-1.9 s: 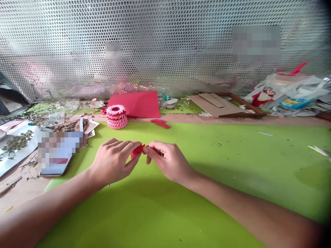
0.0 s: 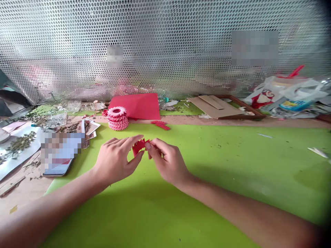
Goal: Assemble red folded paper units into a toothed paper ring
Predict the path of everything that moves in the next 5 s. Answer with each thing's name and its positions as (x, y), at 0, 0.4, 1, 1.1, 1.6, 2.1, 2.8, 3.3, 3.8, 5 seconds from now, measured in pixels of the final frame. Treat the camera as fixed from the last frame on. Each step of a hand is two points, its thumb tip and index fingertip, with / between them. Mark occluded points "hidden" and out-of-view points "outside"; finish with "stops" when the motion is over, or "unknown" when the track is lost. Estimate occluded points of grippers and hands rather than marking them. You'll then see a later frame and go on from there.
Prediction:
red folded paper chain: (139, 145) (146, 141) (145, 143) (146, 146) (140, 146) (141, 147) (137, 159) (140, 157) (131, 153) (139, 157)
red folded paper segment: (163, 127) (163, 127) (163, 127) (163, 127) (163, 127) (163, 127) (163, 127) (164, 129) (157, 135) (157, 157)
left hand: (140, 150)/(141, 137) (142, 151)/(141, 161) (141, 154)/(139, 165) (138, 155)/(134, 164) (137, 149)/(126, 155) (139, 149)/(130, 149) (140, 154)/(137, 156) (142, 152)/(137, 152) (141, 145)/(137, 148) (142, 154)/(142, 157)
right hand: (146, 144)/(151, 156) (154, 139)/(155, 152) (151, 144)/(152, 155) (148, 151)/(153, 160) (144, 149)/(147, 163) (146, 150)/(150, 166) (167, 124)/(166, 124) (167, 131)/(161, 127) (156, 136)/(154, 140) (154, 160)/(149, 161)

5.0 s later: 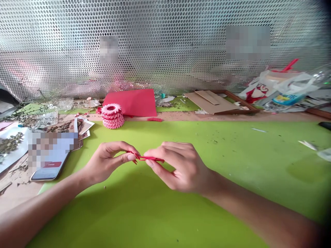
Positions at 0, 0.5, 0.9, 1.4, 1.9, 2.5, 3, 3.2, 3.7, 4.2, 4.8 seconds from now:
red folded paper segment: (153, 159) (154, 158) (157, 157) (159, 157) (156, 157) (156, 149) (154, 153) (155, 153) (154, 154) (155, 151) (155, 151)
left hand: (138, 155)/(137, 157) (136, 155)/(136, 156) (138, 157)/(139, 159) (136, 158)/(138, 159) (139, 154)/(140, 157) (134, 154)/(131, 151) (136, 157)/(133, 156) (137, 158)/(133, 157) (138, 159)/(136, 155) (137, 156)/(137, 152) (137, 156)/(137, 151)
right hand: (150, 161)/(145, 161) (148, 158)/(145, 159) (148, 158)/(145, 162) (146, 157)/(145, 162) (144, 157)/(144, 158) (144, 149)/(145, 156) (143, 154)/(144, 161) (143, 154)/(145, 161) (141, 157)/(142, 160) (142, 154)/(142, 158) (142, 154)/(142, 158)

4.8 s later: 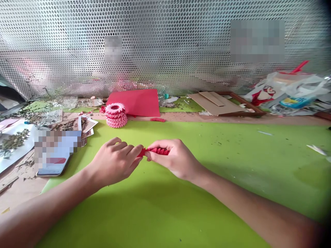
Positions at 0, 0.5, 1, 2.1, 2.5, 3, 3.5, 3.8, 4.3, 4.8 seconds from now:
left hand: (140, 155)/(140, 150) (141, 154)/(140, 148) (142, 155)/(145, 146) (140, 154)/(140, 148) (138, 152)/(139, 148) (140, 152)/(142, 143) (140, 155)/(142, 150) (142, 158)/(144, 151) (141, 156)/(144, 147) (139, 155)/(142, 147)
right hand: (146, 153)/(146, 158) (143, 153)/(144, 158) (143, 154)/(147, 160) (146, 151)/(148, 157) (145, 150)/(147, 157) (146, 146)/(152, 157) (148, 150)/(152, 158) (149, 152)/(153, 161) (144, 152)/(150, 161) (140, 152)/(149, 162)

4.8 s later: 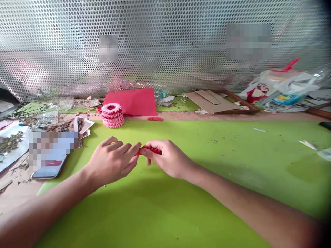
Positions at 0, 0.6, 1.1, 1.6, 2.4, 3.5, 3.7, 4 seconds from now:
red folded paper chain: (140, 152) (137, 144) (139, 139) (140, 139) (138, 139) (138, 149) (137, 149) (135, 160)
red folded paper segment: (154, 149) (159, 143) hidden hidden hidden hidden hidden hidden
left hand: (136, 155)/(139, 146) (136, 152)/(131, 150) (138, 146)/(132, 161) (139, 144)/(135, 158) (138, 144)/(134, 156) (141, 152)/(133, 163) (141, 150)/(132, 161) (140, 150)/(139, 157)
right hand: (137, 151)/(146, 161) (145, 142)/(148, 152) (146, 137)/(147, 145) (149, 135)/(149, 146) (146, 137)/(151, 149) (144, 145)/(150, 156) (143, 144)/(149, 156) (142, 149)/(149, 159)

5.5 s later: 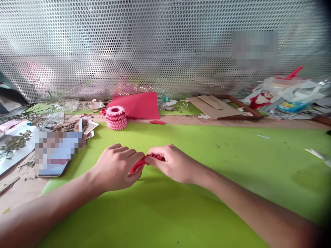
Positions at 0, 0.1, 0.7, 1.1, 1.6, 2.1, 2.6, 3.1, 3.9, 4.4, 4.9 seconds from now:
red folded paper chain: (139, 164) (139, 162) (137, 157) (140, 155) (141, 150) (141, 151) (142, 155) (143, 154) (140, 142) (144, 138) (145, 136)
left hand: (139, 164)/(142, 160) (139, 162)/(141, 159) (138, 157)/(140, 153) (139, 155)/(142, 147) (140, 153)/(137, 148) (141, 153)/(138, 149) (142, 158)/(143, 149) (141, 157)/(143, 149) (141, 147)/(134, 154) (142, 148)/(143, 160) (143, 147)/(145, 156)
right hand: (142, 159)/(155, 168) (142, 158)/(155, 168) (140, 151)/(149, 162) (141, 151)/(149, 162) (144, 148)/(150, 159) (145, 150)/(155, 161) (143, 152)/(152, 161) (143, 153)/(153, 162) (150, 140)/(152, 151) (154, 135)/(157, 148) (156, 135)/(155, 146)

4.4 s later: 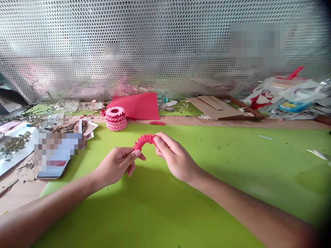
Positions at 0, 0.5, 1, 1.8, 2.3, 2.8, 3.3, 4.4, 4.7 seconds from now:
red folded paper chain: (144, 139) (145, 137) (145, 139) (146, 149) (148, 143) (141, 163) (142, 168) (135, 165) (137, 164)
left hand: (142, 149)/(143, 162) (142, 149)/(145, 157) (145, 154)/(145, 163) (144, 162)/(139, 171) (146, 152)/(144, 159) (142, 152)/(141, 158) (146, 153)/(142, 158) (141, 151)/(138, 156) (140, 155)/(138, 152)
right hand: (154, 136)/(157, 149) (156, 136)/(155, 147) (157, 137)/(153, 147) (149, 147)/(153, 157) (153, 139)/(154, 155) (146, 149)/(149, 155) (144, 148)/(145, 151) (155, 125)/(154, 122) (157, 125)/(156, 123)

